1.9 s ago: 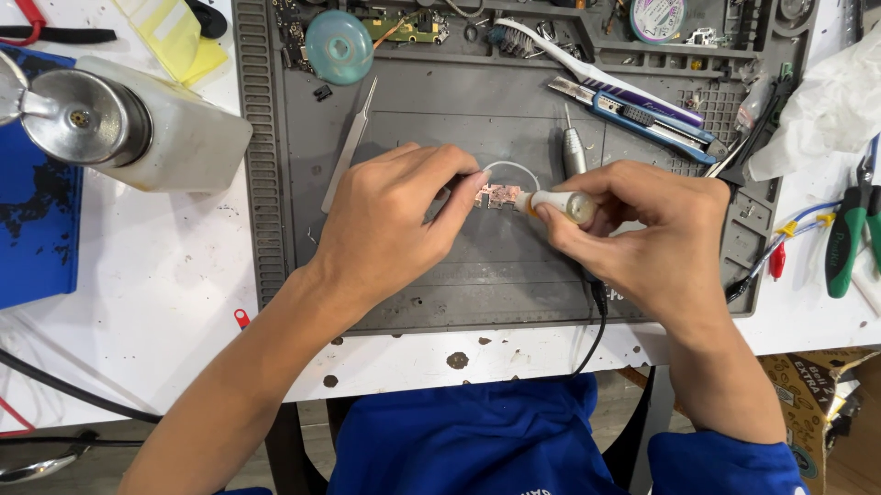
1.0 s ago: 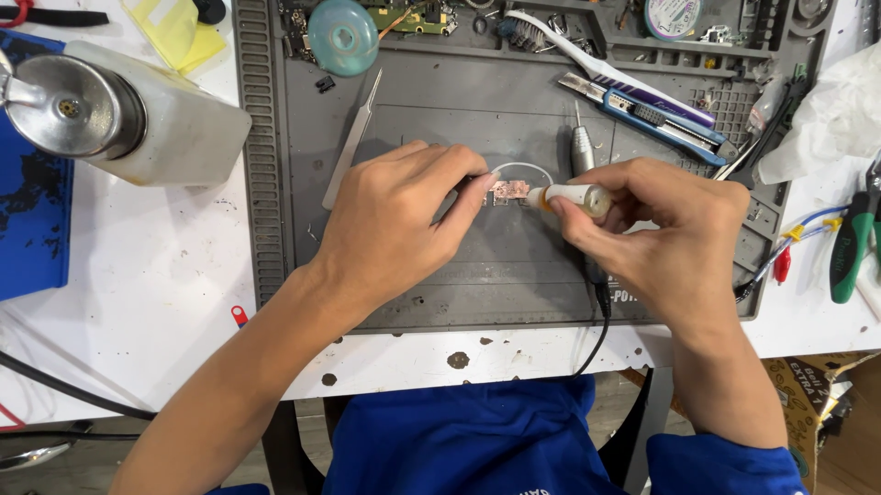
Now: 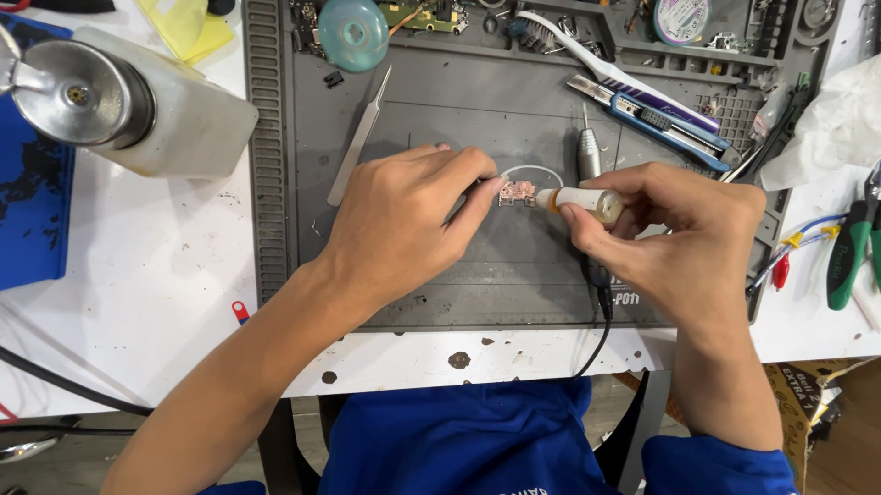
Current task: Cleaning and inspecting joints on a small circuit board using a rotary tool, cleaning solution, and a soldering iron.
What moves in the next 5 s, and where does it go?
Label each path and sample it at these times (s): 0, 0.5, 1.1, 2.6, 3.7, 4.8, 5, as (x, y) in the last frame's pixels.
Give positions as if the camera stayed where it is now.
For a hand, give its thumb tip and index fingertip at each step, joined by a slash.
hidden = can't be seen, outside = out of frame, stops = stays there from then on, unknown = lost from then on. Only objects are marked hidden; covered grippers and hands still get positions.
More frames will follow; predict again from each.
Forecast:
small white dropper bottle with orange collar: (582, 203) (582, 197) (583, 202) (576, 192) (563, 189) (559, 180) (559, 183)
right hand: (563, 201)/(590, 194) (559, 199)/(581, 192) (562, 200)/(588, 196) (554, 188)/(575, 183) (552, 186)/(567, 180) (536, 178)/(560, 178) (545, 177)/(559, 180)

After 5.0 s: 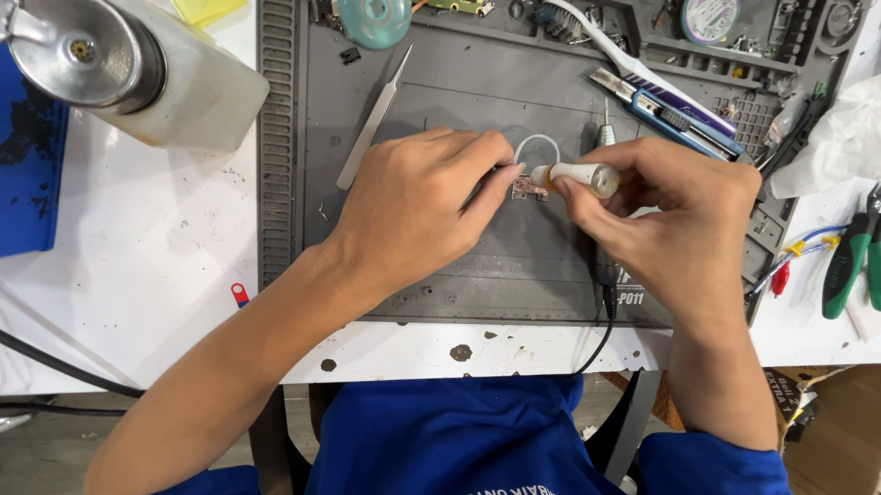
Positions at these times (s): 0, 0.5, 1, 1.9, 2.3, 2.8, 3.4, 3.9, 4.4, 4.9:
small white dropper bottle with orange collar: (577, 177) (612, 187) (609, 187) (612, 189) (603, 185) (605, 186) (607, 199) (626, 209) outside (853, 291)
left hand: (507, 164)/(491, 177) (516, 163)/(501, 180) (512, 163)/(498, 180) (511, 159)/(497, 176) (510, 161)/(496, 178) (508, 162)/(497, 178) (511, 163)/(495, 179) (515, 162)/(501, 178) (507, 170)/(515, 166) (537, 188)/(542, 171)
right hand: (563, 171)/(577, 175) (597, 183)/(617, 176) (593, 183)/(620, 177) (594, 185)/(617, 178) (580, 186)/(605, 174) (589, 190)/(608, 173) (591, 199)/(612, 188) (610, 211)/(629, 195) (872, 257)/outside outside

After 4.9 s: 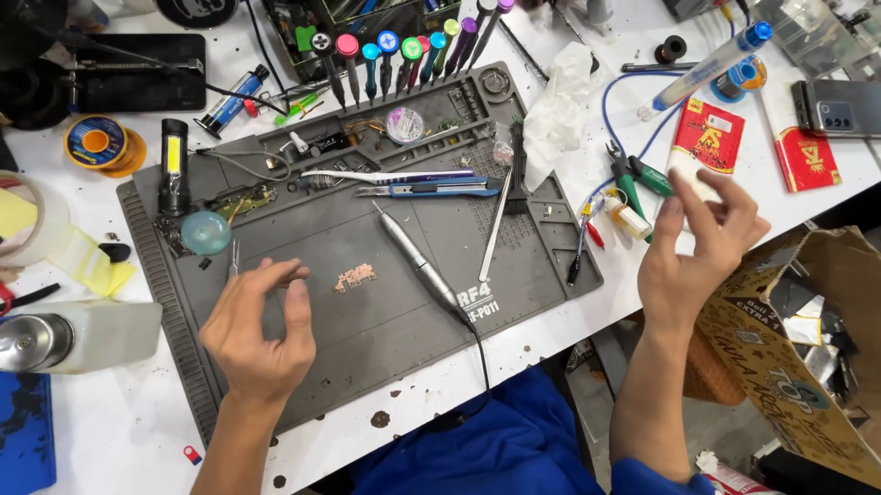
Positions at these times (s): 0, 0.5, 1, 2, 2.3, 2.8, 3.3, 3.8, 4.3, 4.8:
crumpled white tissue: (556, 113) (556, 113) (556, 113) (539, 135) (454, 198) (327, 246) (416, 296) (508, 258) (535, 281) (541, 248)
left hand: (291, 278)/(294, 267) (306, 288)/(311, 260) (320, 282)/(313, 260) (309, 275)/(301, 264) (316, 267)/(340, 235) (324, 248)/(355, 265) (425, 336)/(439, 310) (460, 398)/(434, 428) (446, 433)/(439, 407) (410, 481)/(400, 474)
right hand: (677, 190)/(677, 168) (644, 208)/(569, 193) (612, 199)/(638, 151) (546, 133)/(560, 140) (463, 197)/(493, 194) (357, 287)/(350, 211) (437, 334)/(440, 327) (511, 268)/(521, 248) (545, 267)/(551, 259) (554, 228)/(557, 213)

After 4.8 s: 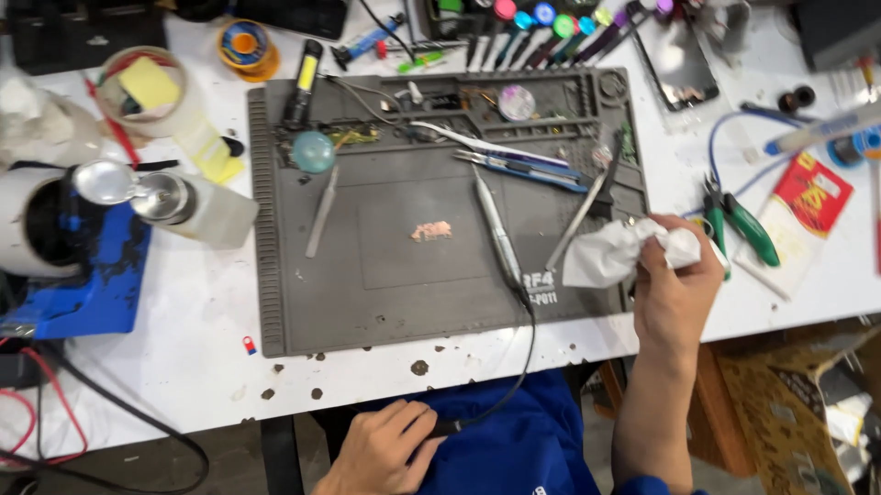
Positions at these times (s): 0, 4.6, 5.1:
crumpled white tissue: (626, 252) (708, 148) (708, 148)

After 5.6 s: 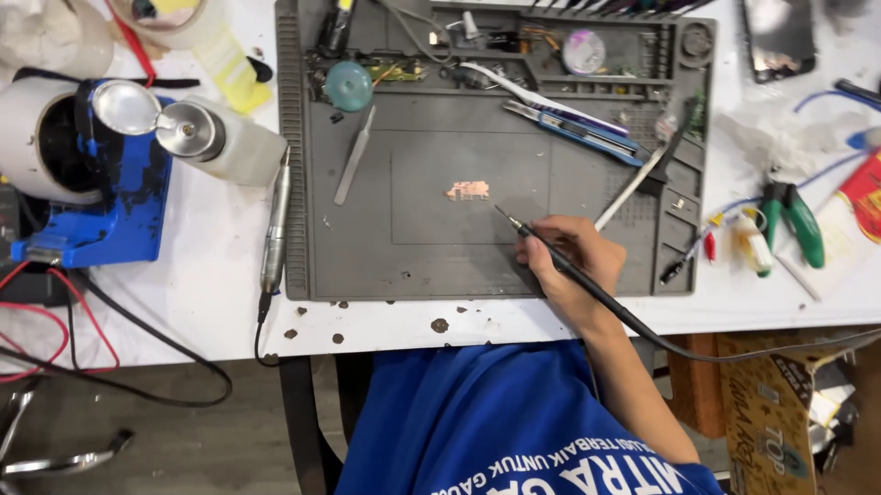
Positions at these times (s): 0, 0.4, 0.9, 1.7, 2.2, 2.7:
black-handled soldering iron: (567, 268) (585, 274) (576, 254) (523, 257) stops
right hand: (526, 238)/(533, 231) (531, 233)/(534, 222) (519, 215)/(521, 210) (490, 234)/(492, 233) stops

